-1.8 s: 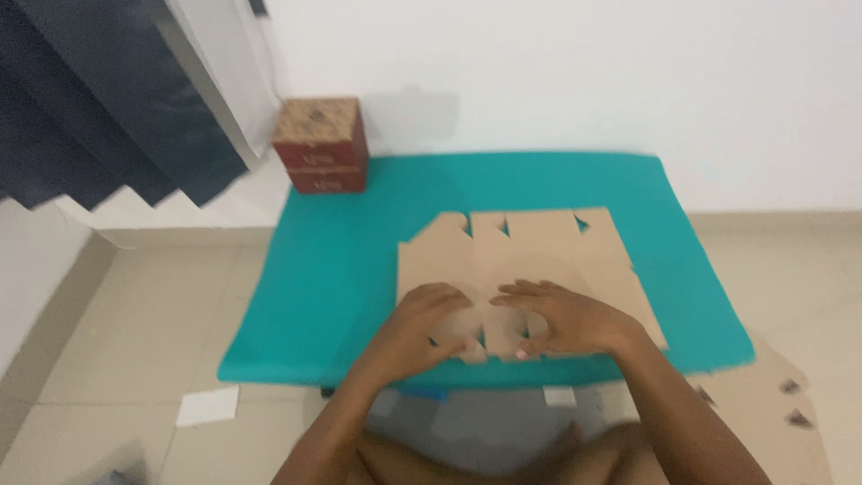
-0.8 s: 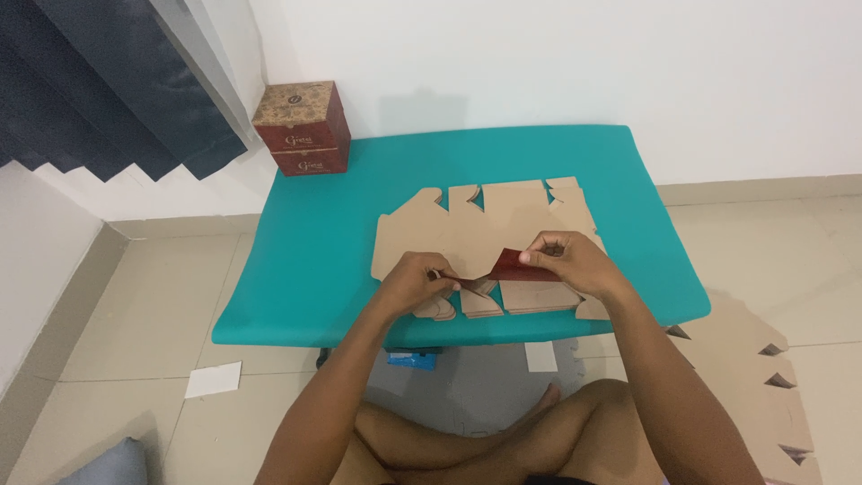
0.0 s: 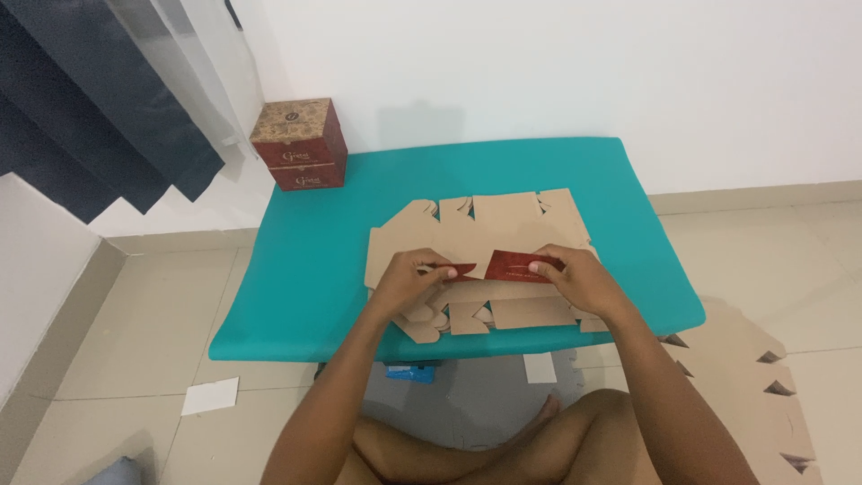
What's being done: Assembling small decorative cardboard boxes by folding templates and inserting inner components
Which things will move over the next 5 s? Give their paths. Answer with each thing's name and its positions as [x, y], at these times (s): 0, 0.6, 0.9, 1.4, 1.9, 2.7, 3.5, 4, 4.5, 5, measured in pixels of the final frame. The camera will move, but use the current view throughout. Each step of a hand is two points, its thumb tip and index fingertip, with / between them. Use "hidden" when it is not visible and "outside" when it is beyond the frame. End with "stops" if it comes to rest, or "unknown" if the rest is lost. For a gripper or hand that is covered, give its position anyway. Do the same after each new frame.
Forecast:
red and tan cardboard box template: [488, 248] [493, 244] [498, 245] [499, 246] [498, 246] [499, 243] [504, 241] stops
left hand: [453, 274]/[450, 271] [468, 266]/[473, 267] [485, 265]/[484, 270] [489, 272]/[494, 270] [489, 269]/[494, 268] [493, 265]/[493, 264] [493, 270]/[498, 268] [493, 270]/[498, 267] [493, 270]/[503, 263] [503, 272]/[509, 267]
right hand: [539, 267]/[532, 265] [506, 269]/[495, 270] [509, 264]/[498, 274] [535, 279]/[521, 272] [566, 315]/[560, 270] [591, 279]/[579, 270] [534, 270]/[523, 261] [546, 268]/[536, 257] [535, 278]/[516, 259] [559, 269]/[541, 259]

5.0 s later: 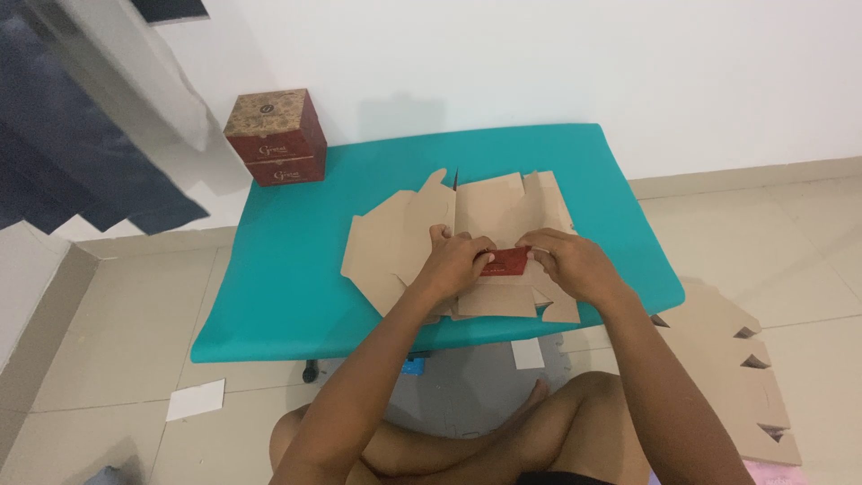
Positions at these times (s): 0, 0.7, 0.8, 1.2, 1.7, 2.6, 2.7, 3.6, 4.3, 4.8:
red and tan cardboard box template: [488, 226] [484, 228] [488, 226] [515, 226] [504, 231] [465, 228] [468, 228] [453, 225] stops
left hand: [485, 258]/[491, 253] [494, 261]/[505, 254] [492, 261]/[501, 261] [435, 229]/[453, 208] [447, 246]/[455, 242] [435, 278]/[440, 274] [436, 277]/[442, 271] [434, 261]/[434, 245] [438, 256]/[443, 251] [442, 251]/[445, 256]
right hand: [540, 253]/[522, 243] [528, 263]/[522, 260] [525, 268]/[519, 261] [470, 260]/[463, 230] [502, 265]/[495, 261] [501, 257]/[493, 259] [491, 246]/[486, 246] [469, 242]/[457, 244] [527, 251]/[481, 245] [484, 243]/[480, 238]

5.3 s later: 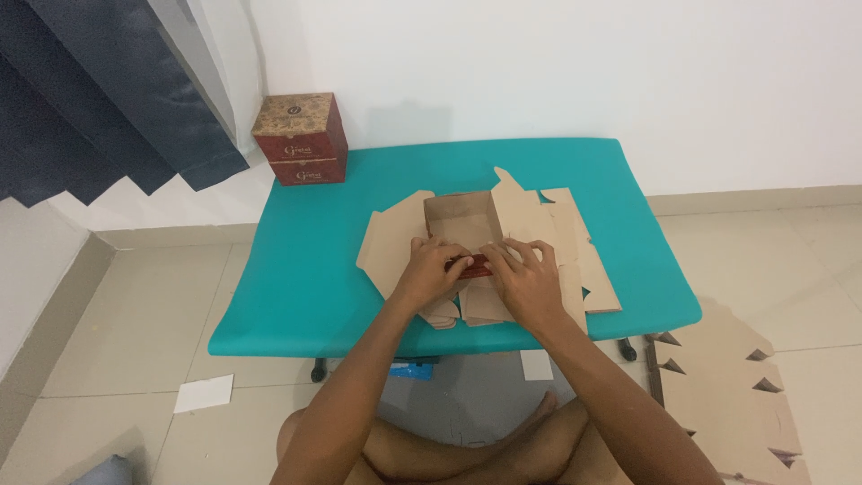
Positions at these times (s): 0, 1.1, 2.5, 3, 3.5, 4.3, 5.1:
red and tan cardboard box template: [466, 232] [480, 243] [494, 247] [497, 249] [492, 244] [488, 241] [295, 112]
left hand: [465, 261]/[467, 260] [427, 223]/[422, 210] [450, 248]/[448, 239] [457, 244]/[448, 217] [466, 269]/[472, 255] [466, 259]/[446, 235] [267, 116]/[265, 116]
right hand: [489, 261]/[483, 249] [532, 243]/[530, 246] [537, 238]/[537, 213] [538, 259]/[541, 220] [528, 262]/[520, 253] [524, 249]/[531, 234] [331, 108]/[348, 103]

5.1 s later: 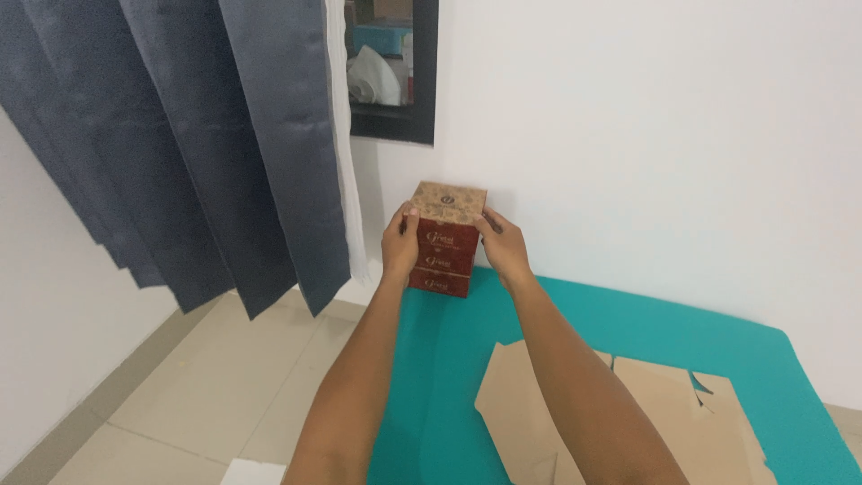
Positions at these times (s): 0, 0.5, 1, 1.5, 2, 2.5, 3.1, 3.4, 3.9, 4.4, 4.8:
red and tan cardboard box template: [633, 420] [633, 420] [633, 420] [630, 424] [650, 447] [648, 445] [658, 439] [654, 434] [632, 420] stops
left hand: [415, 209]/[408, 205] [417, 205]/[411, 204] [422, 236]/[397, 227] [545, 472]/[554, 433] [543, 465]/[550, 434] [568, 435]/[564, 430] [592, 426]/[590, 425] [599, 429]/[594, 429] [569, 406]/[569, 397] [574, 410]/[578, 403] [579, 412]/[584, 407]
right hand: [476, 216]/[486, 211] [474, 211]/[485, 207] [524, 259]/[534, 247] outside/[597, 449] [647, 459]/[627, 449] [637, 451]/[626, 444] [618, 440]/[606, 435] [623, 424]/[607, 427] outside/[657, 435] [648, 426]/[645, 416] [630, 427]/[625, 415]

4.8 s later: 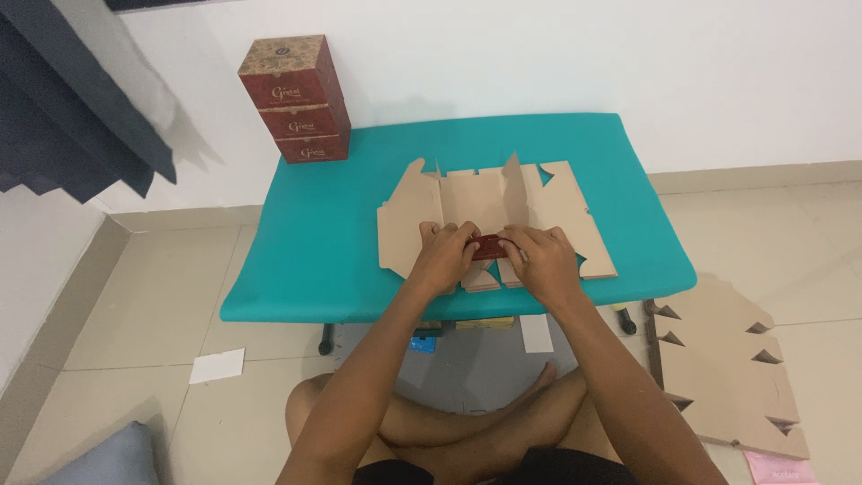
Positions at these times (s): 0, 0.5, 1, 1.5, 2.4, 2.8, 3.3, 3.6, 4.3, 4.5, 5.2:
red and tan cardboard box template: [477, 216] [480, 216] [511, 221] [508, 216] [487, 216] [489, 215] [489, 217] [490, 219] [482, 217] [480, 217] [482, 232]
left hand: [471, 246]/[475, 241] [477, 251]/[483, 243] [450, 217]/[462, 205] [457, 264]/[481, 217] [462, 243]/[458, 240] [468, 240]/[468, 233] [462, 247]/[466, 233] [463, 246]/[468, 238] [470, 246]/[472, 243] [473, 255]/[475, 248] [413, 170]/[394, 174]
right hand: [509, 242]/[503, 233] [515, 246]/[504, 241] [517, 260]/[511, 255] [478, 231]/[480, 197] [495, 238]/[483, 234] [501, 236]/[485, 227] [552, 262]/[513, 253] [514, 243]/[512, 238] [509, 243]/[502, 233] [514, 243]/[505, 240] [550, 172]/[563, 167]

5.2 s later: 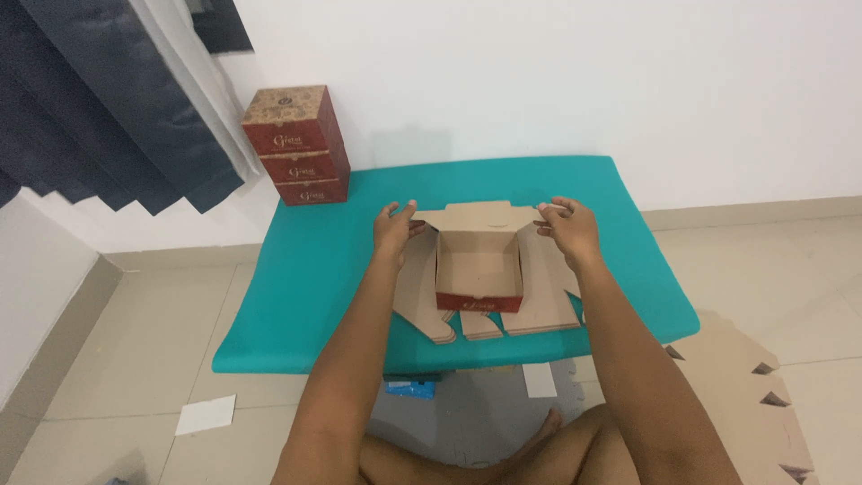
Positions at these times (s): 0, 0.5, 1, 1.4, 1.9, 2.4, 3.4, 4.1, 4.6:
red and tan cardboard box template: [480, 264] [490, 266] [486, 272] [488, 271] [486, 269] [487, 270] [291, 97] [288, 93] [279, 85]
left hand: [411, 204]/[393, 206] [423, 252]/[426, 242] [445, 275]/[435, 258] [458, 287]/[437, 274] [458, 281]/[461, 260] [460, 296]/[460, 275] [263, 111]/[259, 103] [260, 106]/[251, 94] [263, 145]/[236, 133]
right hand: [544, 206]/[557, 201] [538, 250]/[542, 229] [526, 266]/[526, 234] [523, 280]/[527, 241] [525, 277]/[516, 259] [527, 286]/[518, 270] [318, 84]/[335, 77] [313, 82]/[331, 74] [377, 130]/[393, 118]

